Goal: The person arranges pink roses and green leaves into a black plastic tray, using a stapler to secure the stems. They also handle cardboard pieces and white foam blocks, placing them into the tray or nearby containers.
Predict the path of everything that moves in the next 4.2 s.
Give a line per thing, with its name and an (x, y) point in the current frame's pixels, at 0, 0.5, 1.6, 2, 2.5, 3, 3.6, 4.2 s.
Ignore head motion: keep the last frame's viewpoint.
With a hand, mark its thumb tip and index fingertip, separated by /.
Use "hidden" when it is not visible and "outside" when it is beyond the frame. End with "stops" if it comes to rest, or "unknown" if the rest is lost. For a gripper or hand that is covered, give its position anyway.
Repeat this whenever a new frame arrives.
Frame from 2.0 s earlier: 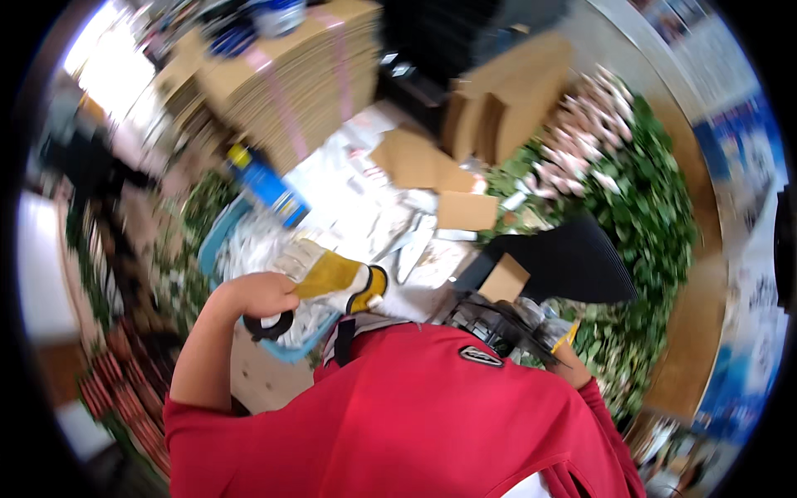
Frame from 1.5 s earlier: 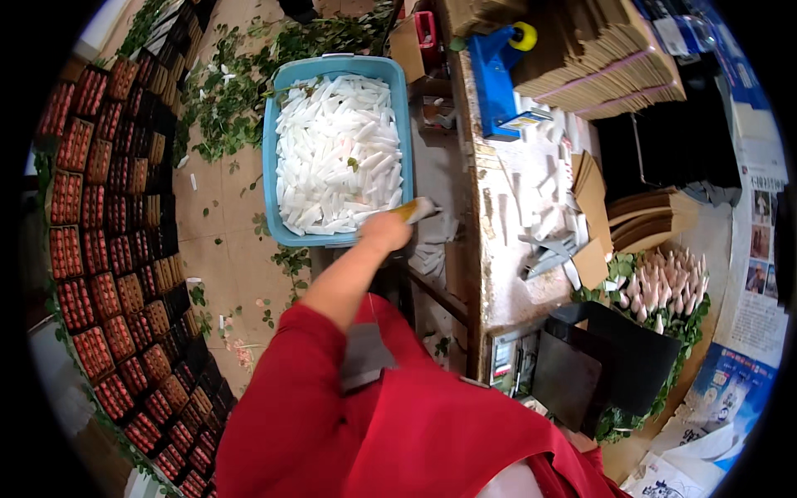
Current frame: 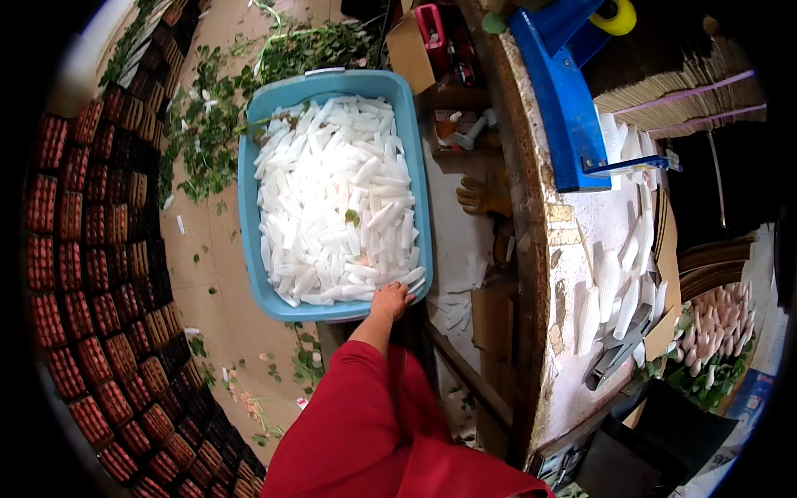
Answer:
black corrugated wrapping sheet: (666, 436) (636, 429) (631, 423) (640, 426) (625, 421) (631, 420) (628, 423) (626, 413)
brown cardboard piece: hidden (593, 415) (600, 418) (610, 423) (590, 412) (596, 409) stops
bunch of white foam sleeves: (626, 147) (626, 147) (643, 158) (570, 125) (415, 151) hidden hidden hidden
left hand: (404, 293)/(401, 289) (358, 249)/(352, 237) (615, 187)/(633, 162) (575, 155)/(570, 141) (433, 197)/(432, 171) (554, 189)/(558, 169) (497, 236)/(506, 201) unknown
right hand: (579, 430)/(572, 441) (563, 438)/(554, 448) (588, 437)/(574, 455) (599, 440)/(587, 459) (577, 433)/(564, 448) (582, 434)/(570, 447) (581, 432)/(568, 440) (579, 440)/(567, 445)

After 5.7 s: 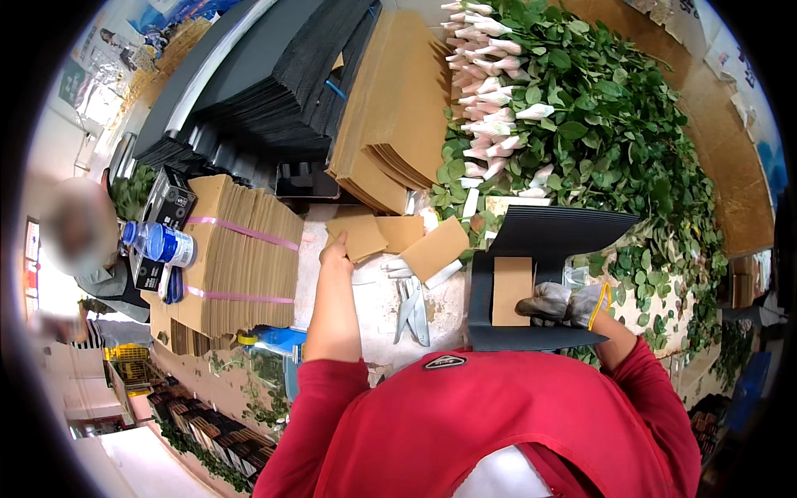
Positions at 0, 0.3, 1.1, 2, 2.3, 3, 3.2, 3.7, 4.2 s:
small stack of cardboard pieces: (361, 234) (377, 240) (336, 223) stops
brown cardboard piece: (435, 249) (435, 249) (435, 249) (435, 249) (435, 249) (435, 249) (435, 249) (319, 252) (322, 242)
bunch of white foam sleeves: (398, 266) (398, 266) (398, 266) (362, 284) (341, 363) hidden hidden hidden hidden
left hand: (346, 232)/(348, 233) (363, 246)/(366, 252) (323, 243)/(338, 251) (363, 296)/(352, 280) (346, 364)/(334, 353) (334, 392)/(317, 387) (412, 316)/(389, 297) (323, 264)/(325, 266) (420, 251)/(420, 249)

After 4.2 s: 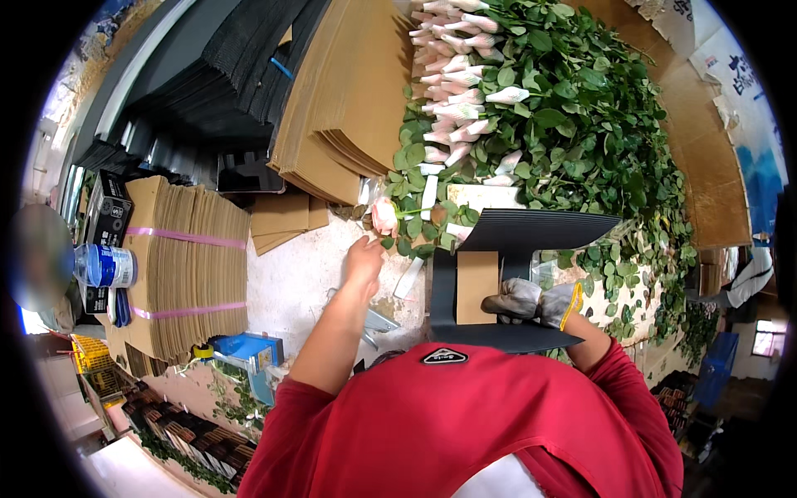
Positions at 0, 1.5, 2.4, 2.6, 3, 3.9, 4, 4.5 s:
bare pink rose: (384, 217) (469, 166) stops
white foam sleeve: (430, 192) (430, 192) (430, 192) (430, 192) (430, 192) (463, 166) (408, 160) hidden
left hand: (375, 243)/(375, 240) (396, 177)/(391, 175) (285, 257)/(294, 256) (328, 228)/(326, 239) (390, 206)/(387, 200) (437, 164)/(444, 153) (395, 178)/(392, 157) (337, 294)/(349, 275)

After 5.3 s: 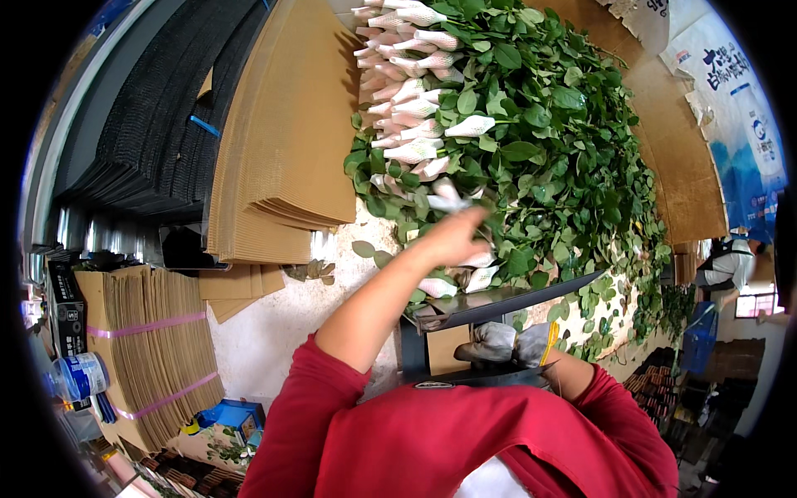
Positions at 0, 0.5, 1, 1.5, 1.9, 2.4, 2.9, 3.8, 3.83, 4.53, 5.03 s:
black corrugated wrapping sheet: (486, 314) (489, 312) (487, 314) (490, 313) (491, 307) (488, 302) (488, 328) (485, 332) (487, 332) (487, 344) (492, 356)
brown cardboard piece: (448, 350) (447, 346) (446, 350) (447, 351) (447, 343) (447, 336) (446, 348) (450, 350) (453, 350) (438, 366) (447, 370)
left hand: (480, 244)/(473, 214) (400, 290)/(372, 259) (428, 234)/(427, 213) (421, 212)/(420, 208) (413, 219)/(405, 202) (354, 300)/(350, 284) (434, 377)/(427, 371) (394, 389)/(391, 381) (402, 382)/(401, 372) (403, 389)/(410, 369) (357, 412)/(359, 402)
right hand: (459, 353)/(481, 366) (457, 350)/(479, 366) (456, 354)/(478, 367) (457, 354)/(477, 365) (458, 351)/(471, 360) (458, 348)/(478, 358) (456, 360)/(474, 368) (468, 362)/(479, 371) (471, 362)/(481, 369) (463, 371)/(457, 367) (454, 377)/(470, 386)

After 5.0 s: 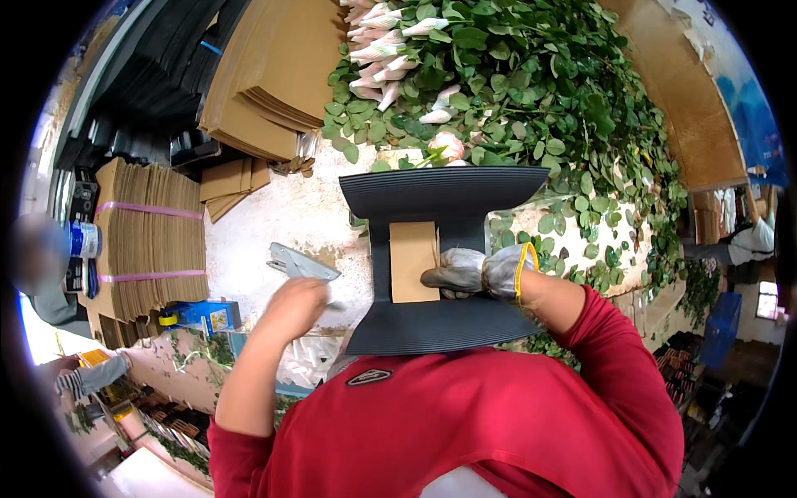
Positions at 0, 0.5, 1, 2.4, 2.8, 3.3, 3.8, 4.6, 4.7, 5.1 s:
black corrugated wrapping sheet: (451, 230) (439, 216) (447, 245) stops
rose with white net sleeve: (396, 185) (396, 185) (396, 185) (405, 221) (340, 165) (328, 166) (316, 135) (354, 135) stops
rose with white net sleeve: (435, 117) (435, 117) (435, 117) (435, 117) (435, 117) (416, 97) (376, 130) stops
rose with white net sleeve: hidden hidden hidden hidden hidden hidden hidden (453, 146) (515, 84) (434, 114)
left hand: (322, 310)/(325, 299) (396, 292)/(413, 247) (393, 297)/(415, 277) (393, 228)/(405, 208) (344, 177)/(337, 165) (329, 174)/(324, 162) (299, 140)/(321, 130) (380, 222)/(373, 197) (378, 220)/(374, 201) (391, 168)/(399, 155)
right hand: (427, 278)/(447, 294) (448, 291)/(451, 281) (544, 183)/(537, 148) (452, 182)/(427, 162) (553, 170)/(549, 161) (491, 111)/(501, 110) (363, 123)/(349, 106) (532, 120)/(528, 105) (550, 74)/(546, 59) (442, 151)/(432, 146)

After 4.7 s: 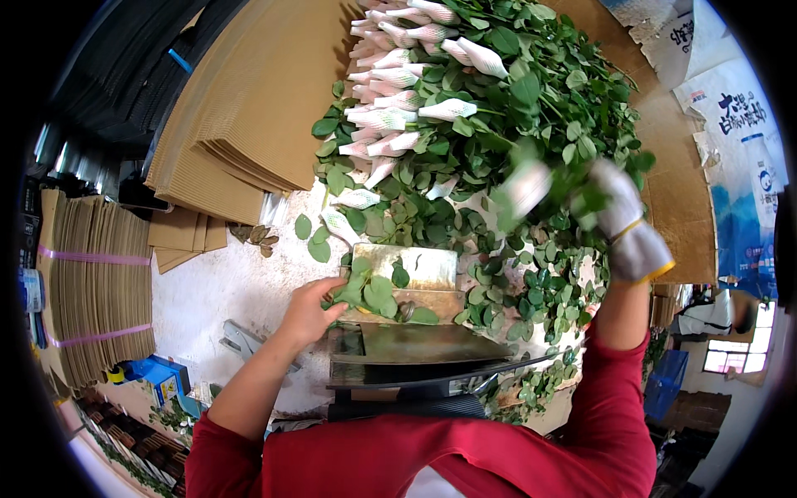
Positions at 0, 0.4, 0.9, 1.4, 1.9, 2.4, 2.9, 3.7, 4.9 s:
rose with white net sleeve: (357, 198) (357, 198) (358, 197) (325, 209) (416, 267) (440, 284) (455, 265) (254, 208) hidden
rose with white net sleeve: (526, 189) (425, 195) (410, 235) (376, 208) (492, 277) (517, 290) (515, 286) (378, 226) (378, 226)
left hand: (344, 309)/(342, 285) (370, 263)/(381, 250) (359, 222)/(368, 197) (332, 222)/(327, 196) (432, 291)/(461, 247) (471, 310)/(483, 271) (449, 285)/(477, 251) (282, 229)/(268, 195) (275, 352)/(272, 349)
right hand: (567, 188)/(567, 169) (425, 241)/(415, 231) (537, 273)/(539, 261) (494, 218)/(488, 202) (504, 311)/(513, 250) (505, 317)/(529, 259) (488, 304)/(519, 251) (417, 216)/(401, 139) (563, 305)/(566, 296)

